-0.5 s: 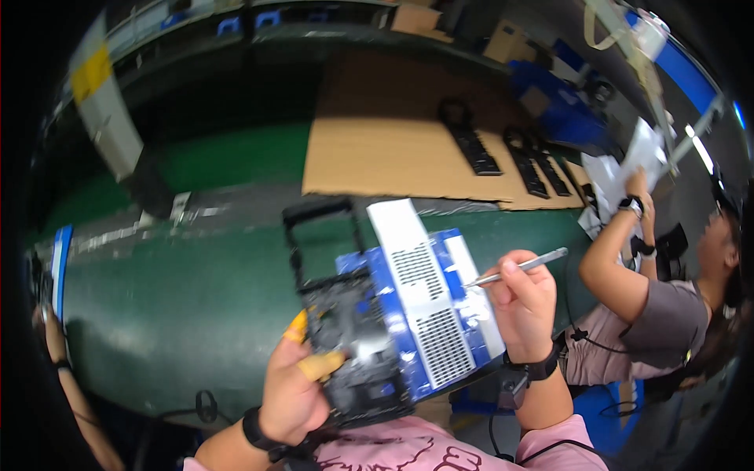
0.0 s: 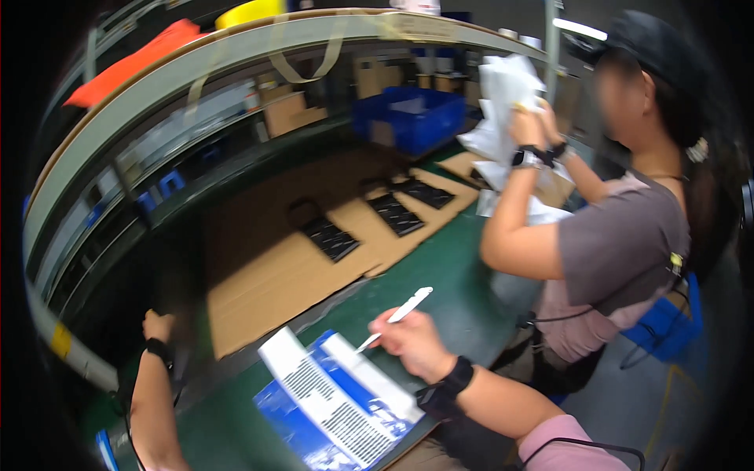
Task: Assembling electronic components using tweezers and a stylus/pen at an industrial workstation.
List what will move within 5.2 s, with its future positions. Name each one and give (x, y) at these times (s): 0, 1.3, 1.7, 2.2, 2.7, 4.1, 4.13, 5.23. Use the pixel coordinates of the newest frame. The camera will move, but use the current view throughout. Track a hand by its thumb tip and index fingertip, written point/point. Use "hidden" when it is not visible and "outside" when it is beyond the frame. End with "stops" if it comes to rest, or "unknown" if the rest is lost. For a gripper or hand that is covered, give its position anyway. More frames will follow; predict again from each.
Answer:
black plastic housing with open frame: (171, 294) (145, 374) (145, 374) (145, 374) (145, 374) hidden hidden hidden
black plastic housing with open frame: (325, 233) (271, 438) (289, 425) (295, 424) (298, 423) (293, 424) (292, 422) (279, 426)
metal tweezers: (396, 318) (352, 353) (353, 358) (317, 429) hidden (308, 425) (310, 418) (328, 354)
left hand: (172, 311)/(166, 307) (221, 445)/(233, 424) (252, 440)/(246, 419) (246, 440)/(246, 417) (246, 442)/(246, 419) (284, 466)/(243, 420) (283, 466)/(243, 420) (275, 469)/(236, 424)
right hand: (383, 322)/(382, 322) (337, 364)/(338, 360) (340, 366)/(341, 361) (307, 435)/(305, 427) unknown

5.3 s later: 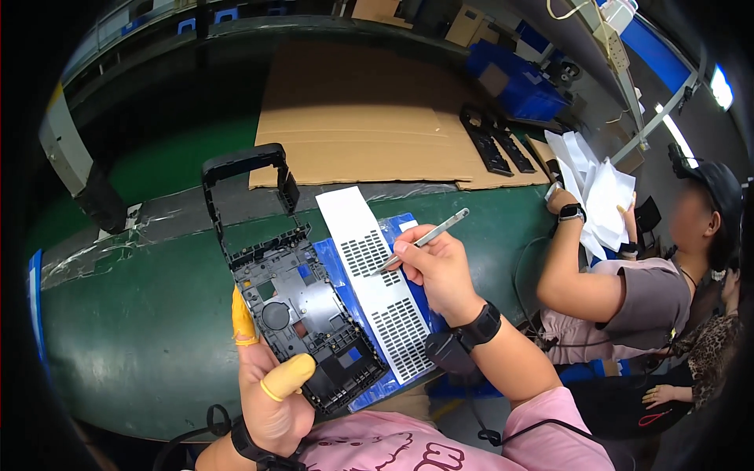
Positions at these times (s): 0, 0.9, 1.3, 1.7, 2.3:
black plastic housing with open frame: (295, 301) (315, 307) (313, 310) (313, 309) (289, 315)
metal tweezers: (422, 241) (406, 311) (387, 308) (385, 305) (423, 283)
left hand: (318, 366)/(256, 279) (320, 391)/(282, 284) (316, 396)/(280, 284) (319, 394)/(283, 284) (298, 395)/(268, 286)
right hand: (400, 245)/(400, 242) (377, 324)/(375, 303) (358, 324)/(352, 300) (356, 322)/(351, 300) (418, 276)/(414, 270)

